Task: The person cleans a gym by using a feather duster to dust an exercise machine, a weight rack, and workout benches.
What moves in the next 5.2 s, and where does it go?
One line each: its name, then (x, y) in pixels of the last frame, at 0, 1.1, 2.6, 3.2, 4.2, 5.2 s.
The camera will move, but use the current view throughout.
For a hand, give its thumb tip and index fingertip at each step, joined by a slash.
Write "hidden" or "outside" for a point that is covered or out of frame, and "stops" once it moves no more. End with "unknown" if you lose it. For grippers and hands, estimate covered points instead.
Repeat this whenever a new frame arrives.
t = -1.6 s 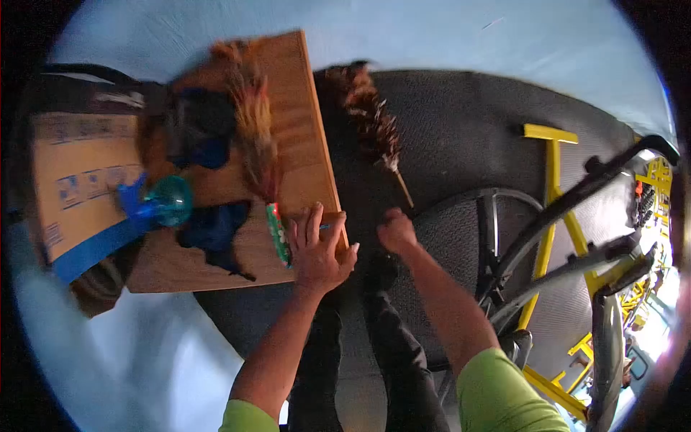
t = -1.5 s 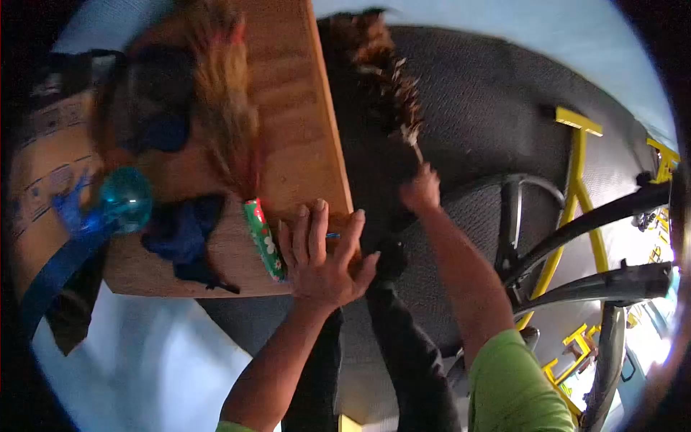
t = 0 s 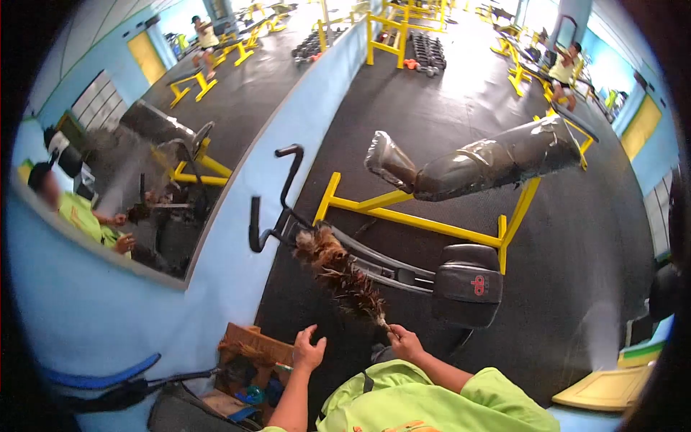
brown feather duster: (348, 283) (287, 248) (365, 193) (324, 183) (300, 255) (344, 279)
left hand: (324, 340)/(315, 328) (260, 240)/(243, 224) (270, 233)/(250, 223) (271, 214)/(252, 202) (265, 218)/(260, 217) (286, 251)/(279, 224)
right hand: (389, 334)/(388, 328) (294, 301)/(293, 299) (394, 255)/(394, 255) (341, 241)/(340, 245) (331, 291)/(331, 289) (339, 315)/(338, 318)

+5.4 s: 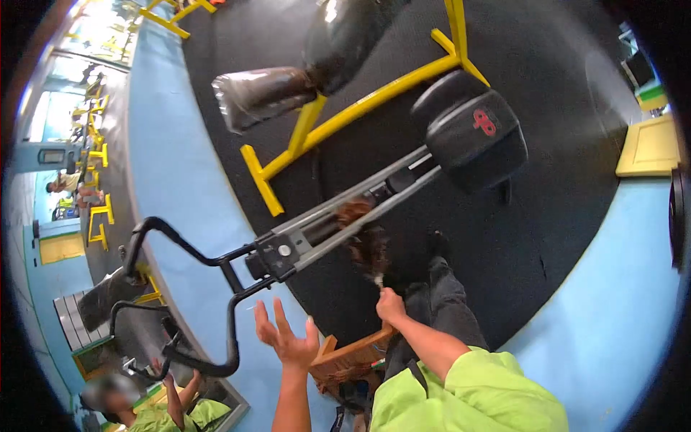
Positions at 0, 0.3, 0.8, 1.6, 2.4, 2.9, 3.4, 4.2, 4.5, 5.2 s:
brown feather duster: (366, 244) (414, 246) (387, 231) (438, 187) (534, 257) (596, 195) (636, 160) (579, 32) outside outside
left hand: (307, 323)/(276, 301) (332, 266)/(317, 235) (349, 238)/(326, 205) (352, 238)/(326, 207) (410, 248)/(386, 217) (518, 252)/(492, 239) (623, 198)/(620, 169) (588, 42)/(584, 38) (557, 1)/outside outside
right hand: (382, 296)/(381, 295) (422, 291)/(421, 292) (437, 274)/(435, 270) (458, 237)/(456, 235) (536, 301)/(535, 302) (594, 263)/(590, 265) (646, 208)/(644, 207) (615, 32)/(605, 33) outside outside

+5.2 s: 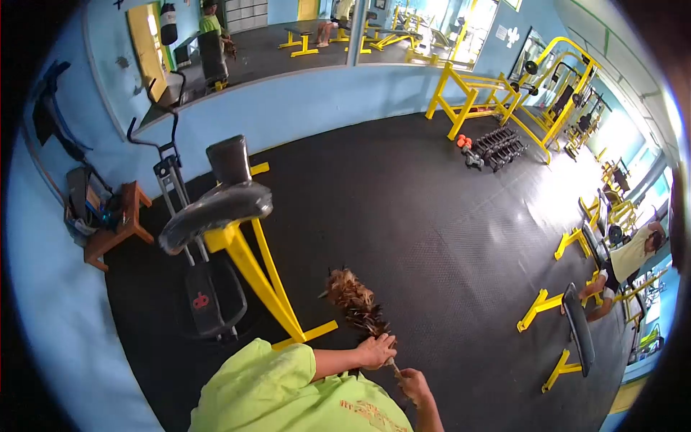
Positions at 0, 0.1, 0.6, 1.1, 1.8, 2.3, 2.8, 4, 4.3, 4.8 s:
brown feather duster: (364, 311) (381, 289) (411, 226) (403, 154) (463, 136) (477, 114) (489, 111) (480, 100) (479, 103) (471, 103)
left hand: (382, 360)/(390, 353) (397, 342)/(407, 330) (394, 266)/(386, 255) (383, 202)/(369, 201) (440, 131)/(432, 130) (455, 118)/(448, 117) (473, 102)/(469, 101) (481, 92)/(478, 90) (479, 97)/(476, 96) (479, 96)/(477, 96)
right hand: (397, 378)/(396, 377) (414, 359)/(412, 360) (447, 265)/(449, 267) (433, 182)/(434, 185) (470, 151)/(471, 156) (486, 127)/(486, 131) (495, 122)/(494, 124) (492, 106)/(491, 108) (490, 109)/(489, 111) (484, 113)/(482, 114)

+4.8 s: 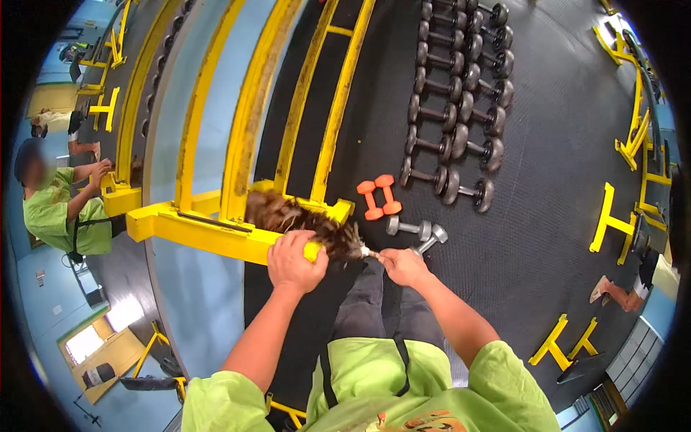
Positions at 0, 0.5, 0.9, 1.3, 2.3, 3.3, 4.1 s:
brown feather duster: (315, 230) (350, 213) (378, 212) (383, 217) (380, 236) (303, 235) (215, 236)
right hand: (387, 258)/(384, 258) (397, 243)/(396, 243) (418, 239)/(417, 240) (415, 243)/(415, 244) (410, 263)/(411, 262) (386, 296)/(384, 288) (276, 254)/(277, 245)

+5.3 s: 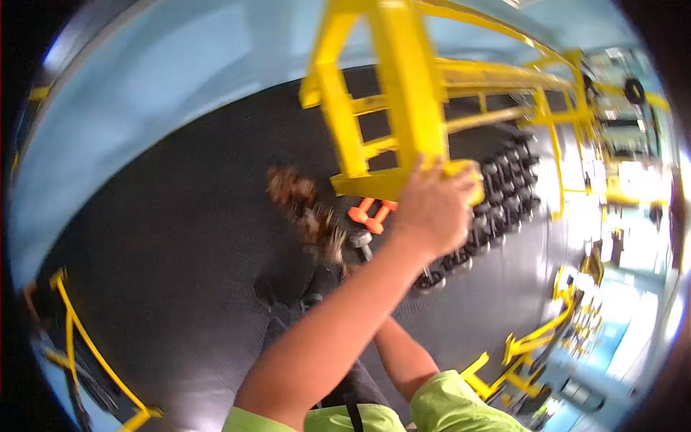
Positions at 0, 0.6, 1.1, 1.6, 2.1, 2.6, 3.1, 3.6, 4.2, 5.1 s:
brown feather duster: (313, 221) (428, 225) (451, 180) (468, 188) (454, 183) (462, 180) (454, 166) (500, 158) (510, 145) (521, 127)
left hand: (465, 211)/(470, 187) (490, 189)/(476, 169) (481, 186)/(478, 172) (482, 182)/(477, 170) (481, 182)/(475, 171) (484, 184)/(479, 172) (486, 182)/(481, 170) (486, 183)/(482, 172) (546, 104)/(547, 89) (550, 96)/(561, 82)
right hand: (350, 276)/(351, 275) (440, 284)/(436, 281) (467, 225)/(462, 225) (467, 237)/(461, 236) (470, 230)/(464, 229) (477, 224)/(472, 225) (480, 209)/(475, 211) (501, 194)/(497, 198) (517, 178)/(513, 181) (523, 140)/(519, 140)

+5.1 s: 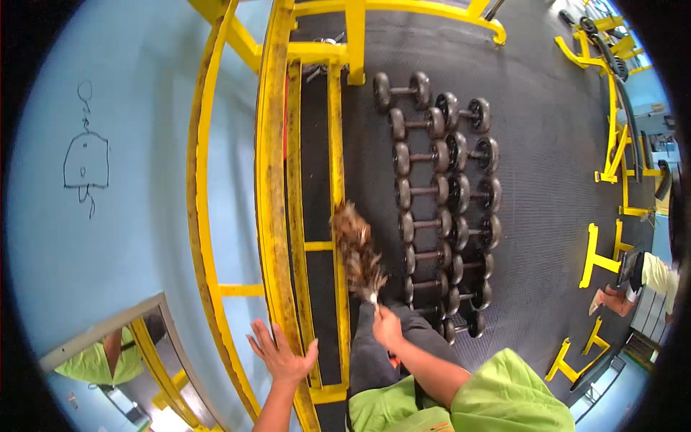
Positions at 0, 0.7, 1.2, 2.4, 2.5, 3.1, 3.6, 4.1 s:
brown feather duster: (360, 257) (350, 115) (348, 94) (329, 52) (296, 58) (306, 48) (318, 67) (305, 87)
left hand: (310, 344)/(274, 323) (295, 90)/(283, 46) (293, 84)/(291, 42) (296, 74)/(288, 50) (296, 75)/(289, 50) (295, 74)/(289, 50) (295, 72)/(287, 47) (279, 89)/(250, 56)
right hand: (376, 308)/(375, 306) (358, 178)/(361, 170) (356, 145)/(359, 139) (334, 92)/(335, 88) (323, 92)/(323, 88) (334, 80)/(331, 75) (367, 83)/(364, 84) (348, 97)/(350, 100)

